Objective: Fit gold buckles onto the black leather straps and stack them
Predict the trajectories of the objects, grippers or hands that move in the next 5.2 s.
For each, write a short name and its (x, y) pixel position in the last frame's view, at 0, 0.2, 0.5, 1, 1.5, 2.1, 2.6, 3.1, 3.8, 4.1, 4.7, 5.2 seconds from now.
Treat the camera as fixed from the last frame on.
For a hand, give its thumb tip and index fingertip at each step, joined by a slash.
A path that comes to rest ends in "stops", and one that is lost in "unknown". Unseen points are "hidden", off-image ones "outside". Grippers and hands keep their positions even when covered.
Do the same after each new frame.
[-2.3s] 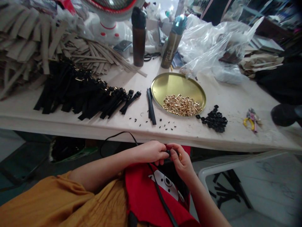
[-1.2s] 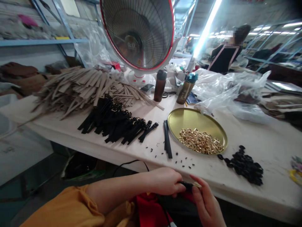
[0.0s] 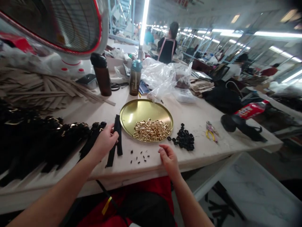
black leather strap: (113, 144) (121, 158) (135, 171) (129, 197) (129, 198) (134, 189) (134, 172) (131, 162) (119, 171) (121, 178) (126, 161) (132, 173)
gold buckle: hidden hidden hidden hidden hidden hidden hidden (160, 131) (137, 164) (139, 160) (149, 152) (147, 159)
small black keeper loop: (169, 139) (169, 139) (168, 142) (161, 160) (156, 170) (155, 169) (143, 165) hidden hidden hidden hidden hidden
left hand: (117, 132)/(117, 124) (133, 143)/(135, 141) (147, 162)/(151, 160) (142, 184)/(150, 178) (142, 187)/(148, 183) (140, 183)/(145, 187) (139, 167)/(139, 177) (136, 155)/(135, 165) (136, 165)/(135, 160) (140, 160)/(139, 160) (141, 153)/(141, 153) (148, 166)/(146, 165)
right hand: (162, 148)/(160, 146) (173, 140)/(172, 139) (168, 142)/(168, 142) (160, 163)/(159, 158) (154, 172)/(155, 169) (155, 171)/(156, 166) (147, 169)/(152, 154) (160, 132)/(159, 134) (136, 167)/(138, 164) (139, 161)/(140, 158) (154, 151)/(153, 152) (149, 158)/(149, 154)

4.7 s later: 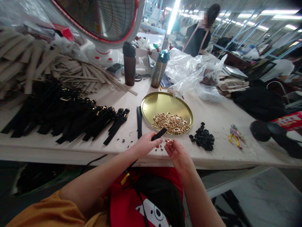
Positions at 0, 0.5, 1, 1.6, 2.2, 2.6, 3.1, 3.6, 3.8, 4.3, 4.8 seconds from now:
black leather strap: (147, 144) (152, 155) (148, 158) (149, 159) (149, 160) (146, 159) (151, 164) (156, 165) (158, 164) (157, 167) (157, 167)
gold buckle: (169, 141) (167, 146) (162, 152) (164, 153) (163, 155) (158, 155) (169, 157) (168, 159) (164, 161) (163, 165) (161, 164)
left hand: (162, 140)/(160, 141) (168, 152)/(165, 151) (162, 155)/(161, 156) (163, 156)/(160, 158) (163, 156)/(162, 157) (158, 157)/(156, 158) (158, 162)/(158, 166) (162, 164)/(163, 168) (164, 165)/(162, 169) (164, 165)/(161, 169) (163, 166)/(156, 170)
right hand: (174, 141)/(173, 142) (169, 146)/(169, 143) (164, 151)/(163, 152) (165, 155)/(164, 157) (164, 155)/(162, 152) (159, 161)/(158, 153) (169, 157)/(169, 152) (171, 158)/(172, 157) (170, 157)/(170, 158) (170, 160)/(168, 161) (163, 169)/(166, 162)

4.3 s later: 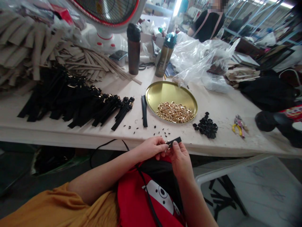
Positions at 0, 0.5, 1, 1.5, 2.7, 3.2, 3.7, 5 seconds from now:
black leather strap: (162, 148) (162, 148) (164, 147) (165, 145) (170, 133) (165, 144) (167, 144) (161, 150)
small black keeper loop: hidden hidden hidden hidden (180, 131) (174, 142) (172, 144) hidden
left hand: (169, 146)/(166, 150) (168, 147)/(162, 151) (168, 147)/(164, 148) (169, 145)/(164, 148) (174, 133)/(171, 137) (171, 144)/(173, 141) (169, 142)/(168, 138) (165, 151)/(164, 151)
right hand: (174, 142)/(172, 144) (168, 150)/(171, 144) (170, 149)/(171, 144) (172, 146)/(173, 147) (185, 132)/(182, 133) (177, 141)/(176, 140) (178, 140)/(174, 141) (169, 149)/(169, 147)

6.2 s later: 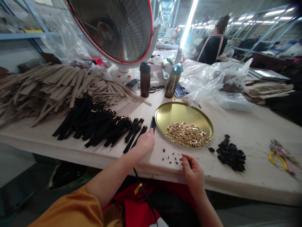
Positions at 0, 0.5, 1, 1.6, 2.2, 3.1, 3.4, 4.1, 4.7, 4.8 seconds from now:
black leather strap: (153, 129) (156, 162) (168, 171) (175, 168) (176, 168) (165, 183) (168, 179) (167, 169) (171, 175) (171, 171)
small black keeper loop: (211, 150) (211, 150) (211, 150) (205, 154) (209, 161) stops
small black keeper loop: hidden hidden hidden hidden hidden hidden (214, 144) (189, 163) (184, 171) (179, 168)
left hand: (152, 138)/(152, 130) (163, 167)/(164, 164) (182, 157)/(182, 162) (187, 162)/(187, 168) (189, 161)/(188, 168) (178, 169)/(181, 171) (179, 170)/(183, 171) (178, 166)/(177, 174) (180, 171)/(180, 159) (179, 167)/(178, 155)
right hand: (184, 160)/(182, 156) (177, 171)/(175, 164) (200, 164)/(196, 163) (206, 156)/(201, 153) (220, 149)/(220, 148) (230, 152)/(230, 150) (214, 145)/(212, 144) (190, 163)/(188, 158) (183, 171)/(184, 170) (178, 169)/(177, 169)

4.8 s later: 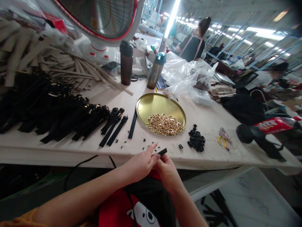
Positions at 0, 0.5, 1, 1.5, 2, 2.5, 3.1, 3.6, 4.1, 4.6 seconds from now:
black leather strap: (151, 160) (145, 148) (143, 154) (140, 159) (141, 159) (143, 162) (145, 169) (150, 167) (151, 168) (152, 168)
gold buckle: hidden (168, 127) (159, 147) (155, 154) (156, 158) (156, 161) (160, 161) (156, 162) (156, 162) (158, 167)
left hand: (158, 155)/(157, 145) (153, 142)/(152, 150) (159, 149)/(155, 152) (153, 156)/(151, 158) (153, 159)/(155, 160) (152, 162)/(155, 162) (155, 166)/(156, 170) (158, 166)/(155, 172) (157, 165)/(154, 170) (158, 166)/(154, 169)
right hand: (157, 157)/(156, 157) (167, 128)/(167, 130) (161, 148)/(160, 149) (156, 158)/(154, 158) (157, 163)/(155, 154) (155, 164)/(157, 155) (161, 161)/(161, 157) (160, 161)/(158, 164) (160, 163)/(158, 165) (163, 163)/(159, 167)

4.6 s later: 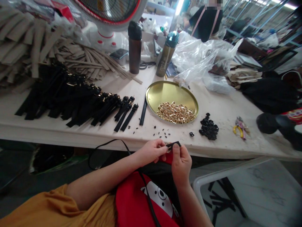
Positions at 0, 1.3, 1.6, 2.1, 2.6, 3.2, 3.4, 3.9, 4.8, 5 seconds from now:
black leather strap: (163, 149) (164, 149) (164, 148) (166, 148) (162, 142) (163, 138) (162, 140) (164, 137) (163, 140) (163, 142)
small black keeper loop: hidden hidden hidden hidden hidden hidden (206, 124) (180, 135) (176, 138) (176, 140)
left hand: (169, 148)/(165, 151) (170, 149)/(165, 151) (168, 149)/(166, 150) (173, 151)/(167, 152) (171, 142)/(170, 146) (171, 138)/(169, 143) (170, 140)/(168, 144) (172, 137)/(172, 138) (168, 140)/(168, 142) (168, 142)/(168, 146)
right hand: (173, 146)/(170, 149) (172, 147)/(170, 148) (172, 145)/(170, 146) (173, 148)/(173, 150) (205, 135)/(203, 134) (203, 126)/(203, 127) (206, 123)/(205, 123) (181, 134)/(179, 134) (178, 138)/(177, 141) (178, 139)/(177, 141)

